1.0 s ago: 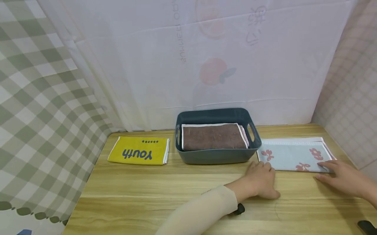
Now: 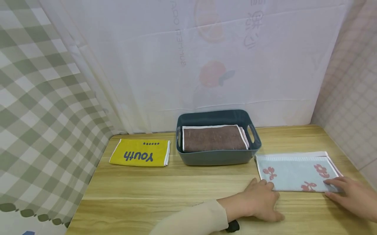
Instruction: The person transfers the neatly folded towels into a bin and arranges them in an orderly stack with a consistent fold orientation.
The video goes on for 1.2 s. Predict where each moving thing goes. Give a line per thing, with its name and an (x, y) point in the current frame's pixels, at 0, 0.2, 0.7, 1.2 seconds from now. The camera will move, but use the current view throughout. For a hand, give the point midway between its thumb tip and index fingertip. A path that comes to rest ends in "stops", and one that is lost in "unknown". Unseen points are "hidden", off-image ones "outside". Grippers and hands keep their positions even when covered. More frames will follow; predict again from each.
left hand: (287, 212) (286, 216) (287, 214) (275, 182)
right hand: (331, 189) (332, 192) (332, 194) (331, 171)

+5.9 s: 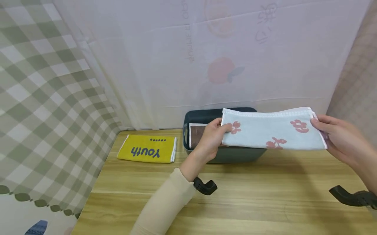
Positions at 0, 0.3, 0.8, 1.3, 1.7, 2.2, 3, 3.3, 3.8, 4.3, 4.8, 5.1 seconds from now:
light blue floral towel: (272, 130) (253, 124) (235, 123) (228, 125) (225, 129) (225, 134) stops
left hand: (237, 124) (222, 121) (208, 121) (203, 122) (201, 124) (202, 127) (198, 123) (192, 117) (175, 122) (155, 136) (139, 147) (131, 147)
right hand: (314, 117) (293, 111) (274, 110) (264, 113) (259, 117) (257, 122) (259, 118) (254, 116) (242, 119) (224, 128) (201, 132) (185, 136)

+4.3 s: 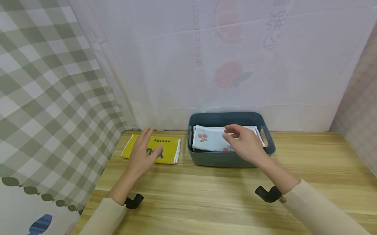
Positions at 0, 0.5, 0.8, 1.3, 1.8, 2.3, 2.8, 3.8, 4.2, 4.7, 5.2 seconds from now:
yellow towel with Youth lettering: (152, 148) (152, 148) (152, 148) (152, 148) (153, 148) (153, 152) (153, 161) (157, 176) stops
left hand: (160, 137) (144, 147) (136, 147) (132, 144) (134, 150) (135, 155) (133, 164) (134, 177) (135, 170) stops
right hand: (228, 132) (206, 135) (190, 138) (166, 151) (171, 166) (173, 173) (175, 183) (184, 190) (187, 181) (182, 178) (180, 171)

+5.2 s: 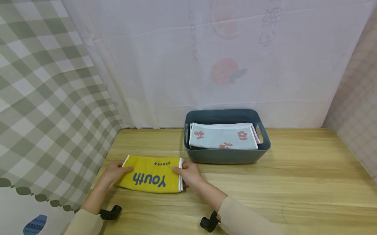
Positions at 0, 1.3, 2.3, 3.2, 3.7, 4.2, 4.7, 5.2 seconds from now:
yellow towel with Youth lettering: (151, 174) (148, 167) (174, 138) (208, 123) (220, 121) (224, 128) (224, 132) hidden
left hand: (134, 169) (128, 159) (148, 133) (180, 118) (194, 116) (200, 121) (199, 123) unknown
right hand: (176, 169) (179, 163) (211, 131) (244, 117) (255, 116) (258, 121) (257, 124) unknown

